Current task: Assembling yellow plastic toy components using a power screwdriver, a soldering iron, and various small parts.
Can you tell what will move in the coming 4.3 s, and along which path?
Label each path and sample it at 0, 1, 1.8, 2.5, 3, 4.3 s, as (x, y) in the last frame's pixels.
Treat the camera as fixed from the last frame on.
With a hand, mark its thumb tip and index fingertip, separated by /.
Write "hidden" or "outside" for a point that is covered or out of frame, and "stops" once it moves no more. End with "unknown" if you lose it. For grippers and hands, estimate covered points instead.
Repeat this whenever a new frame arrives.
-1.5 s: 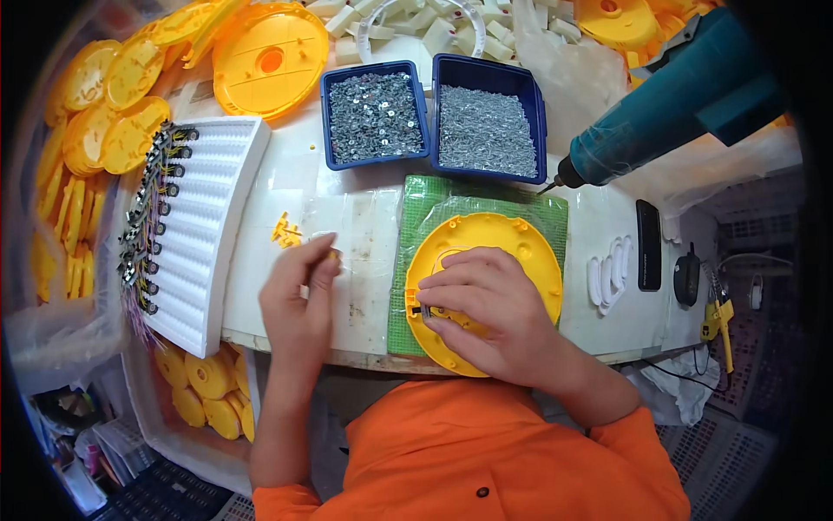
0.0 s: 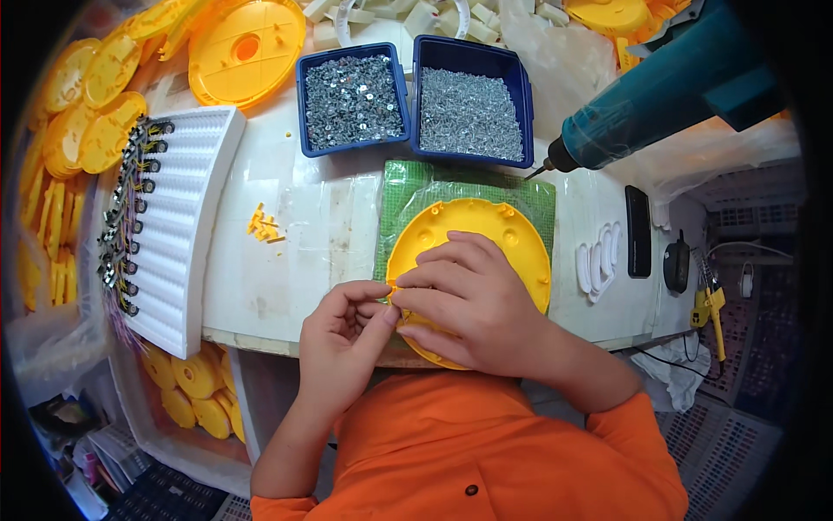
left hand: (388, 313)/(388, 289) (389, 293)/(387, 280) (390, 294)/(398, 264) (368, 297)/(400, 283) (356, 290)/(366, 242) (386, 289)/(371, 232)
right hand: (413, 331)/(405, 297) (418, 316)/(407, 282) (427, 292)/(419, 238) (457, 312)/(470, 258) (611, 253)/(618, 244) (491, 220)/(481, 201)

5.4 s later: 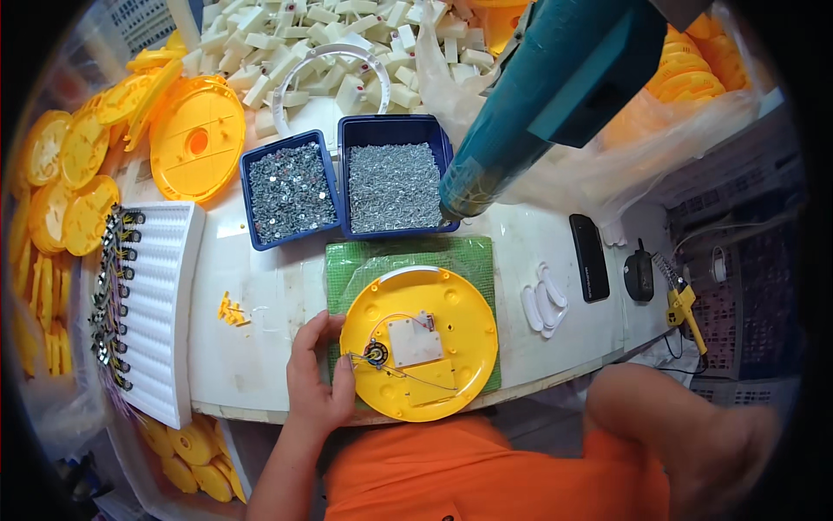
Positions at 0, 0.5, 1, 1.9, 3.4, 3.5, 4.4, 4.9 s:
round yellow cover with center hole: (198, 141) (198, 141) (198, 141) (198, 141) (406, 367) (439, 353) (456, 308) (556, 346)
clear plastic ring: (331, 95) (331, 95) (331, 95) (517, 37) (399, 388) (427, 377) (443, 338) (537, 361)
left hand: (345, 357)/(325, 312) (350, 358)/(336, 311) (279, 308)/(263, 257) (148, 114)/(146, 99) (301, 400)/(330, 332) (372, 391)/(361, 324) (346, 339)/(349, 331) (346, 354)/(337, 312)

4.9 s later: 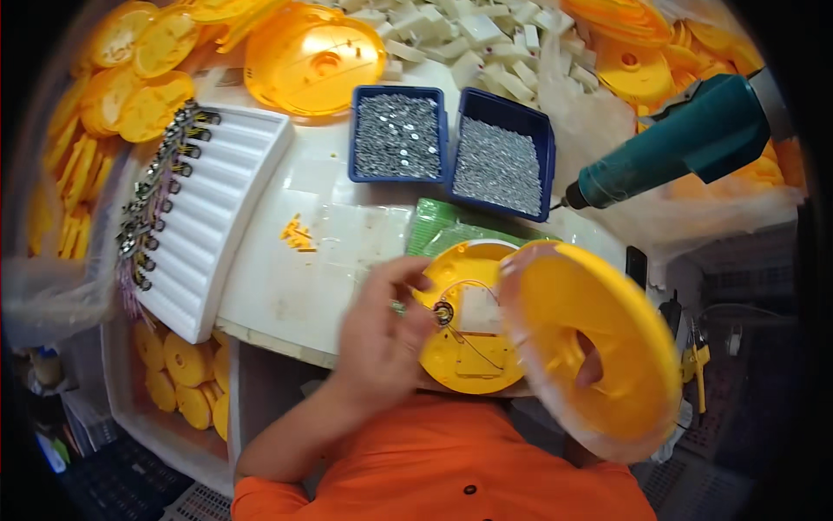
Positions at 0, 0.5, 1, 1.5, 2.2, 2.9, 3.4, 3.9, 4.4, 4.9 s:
round yellow toy base with electronics: (471, 317) (439, 324) (464, 326) (490, 328) (476, 298) stops
round yellow cover with center hole: (590, 352) (513, 315) (500, 324) (495, 329) hidden hidden hidden hidden hidden hidden
clear plastic ring: (582, 356) (490, 311) (474, 311) (487, 315) hidden hidden hidden hidden hidden hidden
left hand: (423, 303)/(418, 262) (412, 311)/(411, 274) (409, 312)/(419, 284) (457, 323)/(438, 277) (411, 349)/(448, 323) (470, 162)/(485, 142) (474, 184)/(490, 172) (485, 176)/(482, 169) (446, 274)/(445, 266) (439, 326)/(445, 316)
right hand: (571, 355)/(558, 323) (515, 340)/(526, 295) (492, 348)/(499, 314) (527, 321)/(545, 271) (519, 353)/(526, 343) (510, 171)/(515, 167) (506, 176)/(503, 169) (549, 229)/(545, 218) (522, 299)/(526, 290) (527, 305)/(526, 293)

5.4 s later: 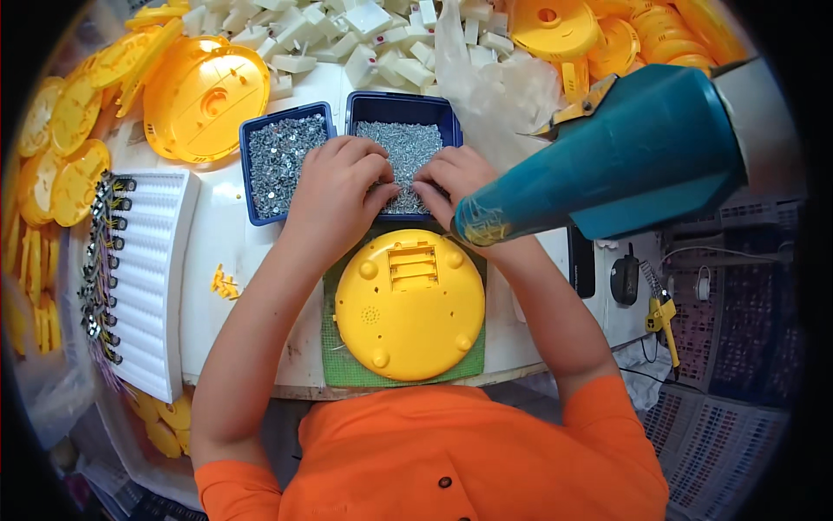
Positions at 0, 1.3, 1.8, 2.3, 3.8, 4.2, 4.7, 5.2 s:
left hand: (386, 189)/(383, 179) (361, 254)/(366, 238) (381, 184)/(378, 171) (373, 181)/(371, 174) (334, 306)/(334, 299) (318, 295)/(323, 275) (380, 169)/(374, 161) (357, 256)/(351, 247)
right hand: (418, 191)/(421, 182) (419, 189)/(419, 177) (434, 189)/(441, 184) (487, 281)/(488, 280) (541, 223)/(543, 209) (533, 268)/(531, 270) (486, 351)/(487, 349) (456, 359)/(462, 353)

